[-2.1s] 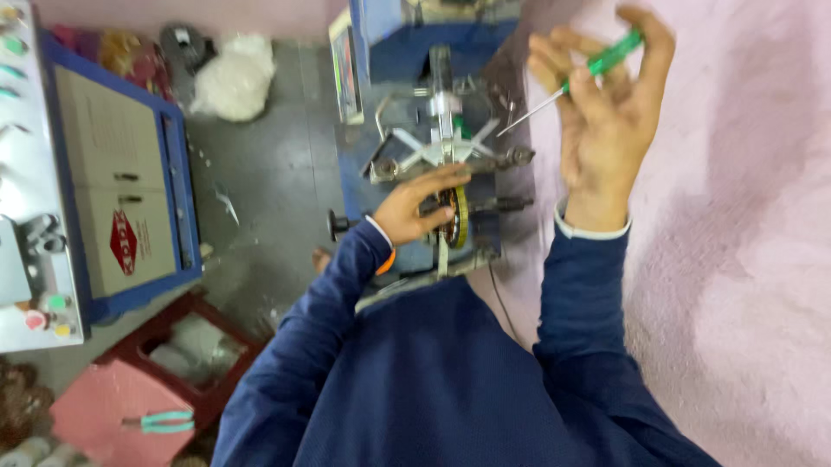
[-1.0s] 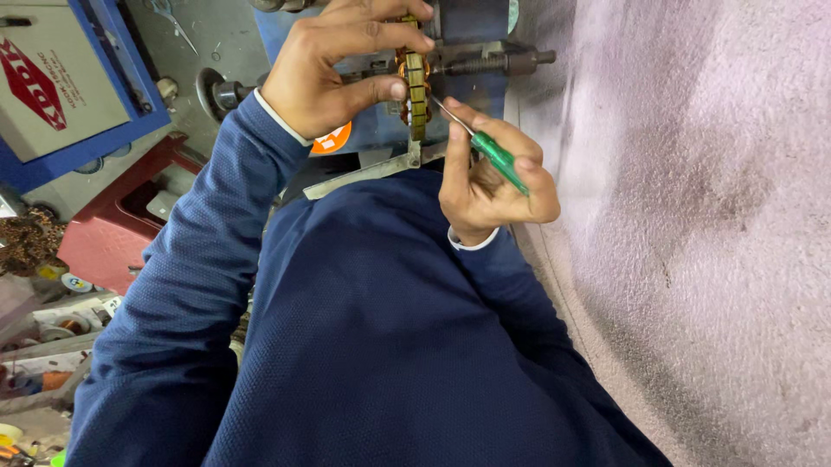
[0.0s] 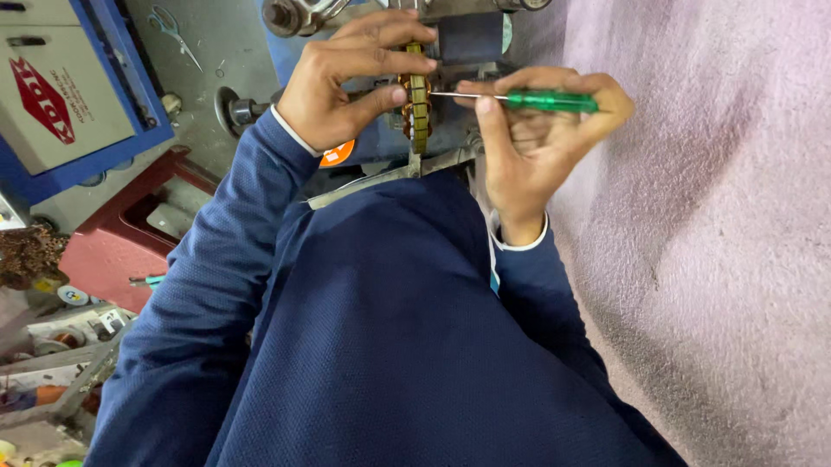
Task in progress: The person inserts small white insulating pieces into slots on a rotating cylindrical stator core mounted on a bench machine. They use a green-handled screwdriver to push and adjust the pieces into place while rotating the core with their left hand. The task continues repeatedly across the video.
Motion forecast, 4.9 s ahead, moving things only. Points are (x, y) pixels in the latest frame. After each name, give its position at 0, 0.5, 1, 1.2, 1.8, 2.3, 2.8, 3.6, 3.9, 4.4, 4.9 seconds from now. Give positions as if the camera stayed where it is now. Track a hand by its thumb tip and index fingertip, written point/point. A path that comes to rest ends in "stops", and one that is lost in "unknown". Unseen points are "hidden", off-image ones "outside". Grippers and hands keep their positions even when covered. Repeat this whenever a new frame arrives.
green-handled screwdriver: (519, 99) (479, 78) (609, 141) (540, 156) (501, 195) (432, 204) (433, 227) (468, 231) (457, 213) (464, 160) (451, 153)
copper-wound stator core: (415, 96) (411, 93) (411, 97) (411, 97) (411, 97) (411, 97) (411, 97) (411, 97) (411, 97) (404, 115) (405, 107)
small white insulating piece: hidden hidden hidden hidden hidden hidden (385, 208) (419, 207) (415, 184) (421, 126) (419, 118)
left hand: (402, 103)/(427, 68) (404, 99)/(420, 62) (311, 135)/(317, 129) (309, 160)/(302, 150) (329, 134)/(322, 127) (348, 150)/(343, 142) (375, 209)/(375, 201) (406, 209)/(407, 200) (405, 184)/(405, 175) (388, 131)/(421, 75) (393, 133)/(416, 82)
right hand: (486, 92)/(567, 81) (451, 86)/(503, 65) (596, 118)/(672, 122) (526, 140)/(581, 125) (479, 179)/(532, 169) (404, 194)/(399, 180) (394, 209)/(399, 203) (424, 210)/(434, 198) (422, 182)/(432, 175) (427, 130)/(436, 122) (423, 126)/(427, 118)

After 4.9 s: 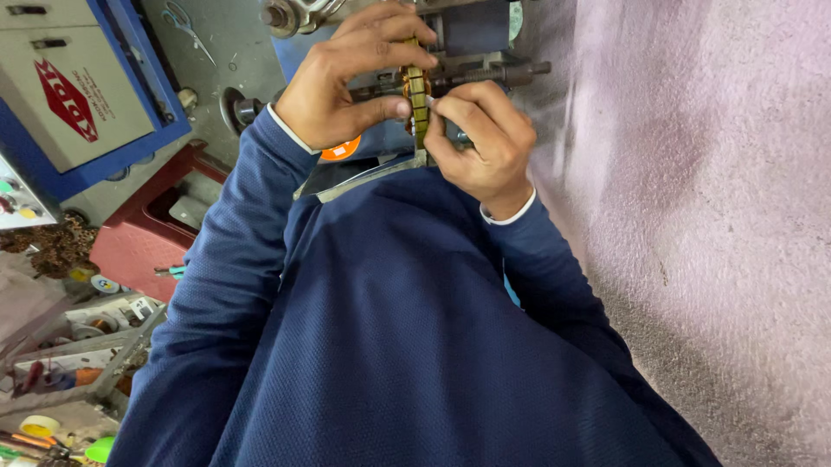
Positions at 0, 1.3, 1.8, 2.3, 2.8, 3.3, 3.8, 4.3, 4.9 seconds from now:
green-handled screwdriver: (464, 136) (476, 70) (471, 67) (468, 77) (467, 72) (469, 63) (499, 103) (496, 110) (499, 100)
copper-wound stator core: (415, 91) (403, 101) (393, 104) (392, 113) (389, 111) (389, 111) (392, 105) (403, 98) (408, 97)
left hand: (404, 118)/(426, 64) (393, 127)/(416, 62) (389, 124)/(405, 65) (389, 135)/(407, 78) (386, 137)/(402, 75) (386, 140)/(406, 75) (380, 105)/(391, 67) (392, 99)/(400, 67) (396, 102)/(403, 62)
right hand: (434, 109)/(438, 101) (433, 101)/(436, 84) (428, 99)/(437, 81) (425, 105)/(430, 87) (422, 106)/(432, 86) (422, 104)/(434, 75) (509, 109)/(546, 79) (461, 108)/(562, 79) (458, 96)/(572, 72)

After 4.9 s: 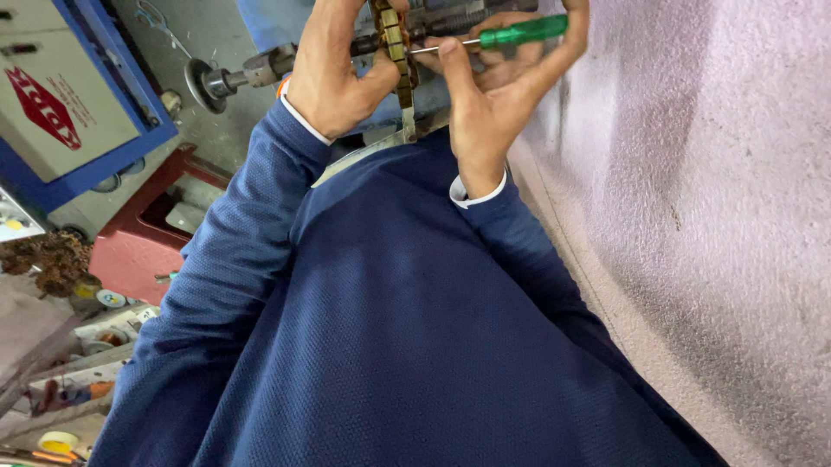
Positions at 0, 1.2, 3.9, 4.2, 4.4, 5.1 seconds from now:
green-handled screwdriver: (491, 39) (483, 72) hidden hidden hidden (576, 67)
copper-wound stator core: (395, 47) (415, 60) (398, 41) stops
left hand: (383, 55)/(386, 6) (402, 70)/(409, 24) (300, 140)/(291, 110) (339, 105)/(332, 96) (340, 94)/(332, 85) (331, 105)/(331, 90)
right hand: (448, 40)/outside (458, 64)/(515, 75) unknown

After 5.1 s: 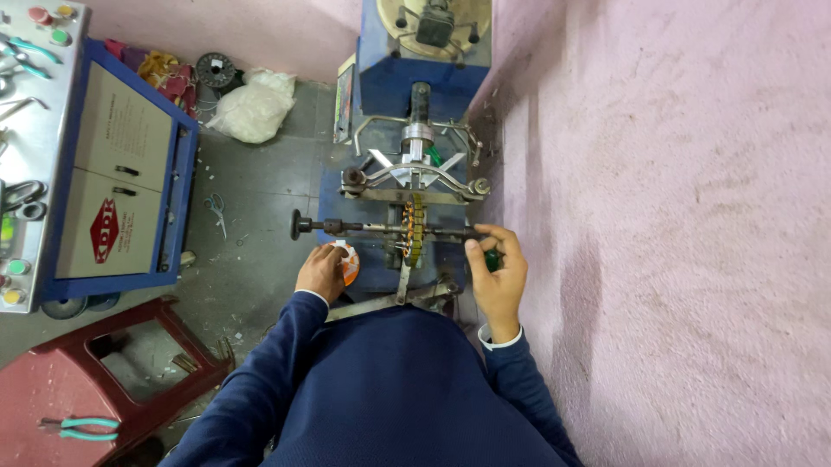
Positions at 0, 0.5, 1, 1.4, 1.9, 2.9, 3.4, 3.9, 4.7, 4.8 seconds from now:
green-handled screwdriver: (492, 258) (472, 268) (430, 281) (443, 287) (435, 294) (448, 283) (449, 280) (437, 275) (451, 246) (450, 244)
copper-wound stator core: (414, 232) (414, 232) (414, 232) (414, 232) (414, 232) (414, 241) (414, 247) (414, 246) (407, 248) (405, 249)
small white insulating piece: hidden hidden hidden (403, 272) (410, 286) (424, 257) (424, 251) hidden hidden hidden
left hand: (339, 266)/(344, 256) (334, 262)/(340, 252) (358, 261)/(361, 255) (399, 273)/(396, 258) (408, 285)/(408, 279) (401, 256)/(424, 225) (407, 261)/(423, 234) (405, 251)/(424, 233) (395, 267)/(419, 230) (392, 266)/(417, 229)
right hand: (469, 241)/(478, 228) (451, 254)/(455, 245) (405, 272)/(405, 257) (408, 275)/(410, 267) (417, 281)/(419, 278) (427, 261)/(435, 253) (425, 258)/(433, 252) (423, 258)/(427, 250) stops

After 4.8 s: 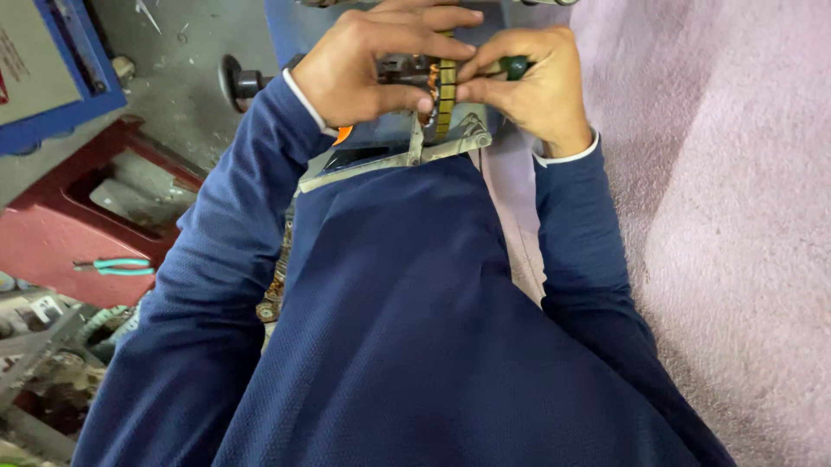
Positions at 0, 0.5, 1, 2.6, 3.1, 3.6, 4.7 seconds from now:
green-handled screwdriver: (512, 66) (508, 74) (511, 64) hidden hidden hidden (532, 86)
copper-wound stator core: (441, 86) (432, 89) (430, 88) (433, 101) (432, 99) (443, 80) (457, 89)
left hand: (421, 116)/(465, 50) (417, 112)/(461, 42) (418, 117)/(463, 49) (416, 99)/(455, 53) (420, 98)/(458, 59) (435, 84)/(463, 40) (440, 78)/(472, 47)

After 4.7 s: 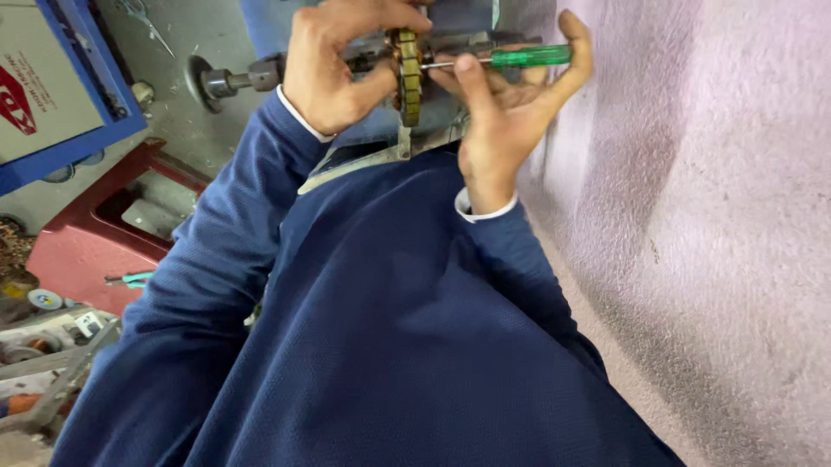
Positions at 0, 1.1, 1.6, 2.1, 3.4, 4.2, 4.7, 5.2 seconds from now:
green-handled screwdriver: (500, 60) (498, 71) (527, 55) (502, 39) (444, 139) (403, 137) (431, 153) (447, 122)
copper-wound stator core: (408, 73) (426, 66) (423, 62) (421, 64) (360, 28) (360, 28) (360, 28) (380, 79)
small white insulating piece: hidden hidden hidden hidden (298, 115) (351, 129) (386, 120) (403, 77)
left hand: (388, 63)/(416, 20) (419, 78)/(434, 26) (419, 64)/(436, 24) (410, 67)/(434, 22) (289, 118)/(290, 108) (338, 136)/(337, 123) (377, 126)/(375, 112) (362, 89)/(366, 51)
right hand: (470, 58)/(573, 25) (474, 72)/(533, 75) (497, 51)/(575, 35) (469, 46)/(511, 15) (411, 135)/(398, 129) (365, 127)/(367, 116) (391, 120)/(398, 110) (409, 87)/(419, 78)

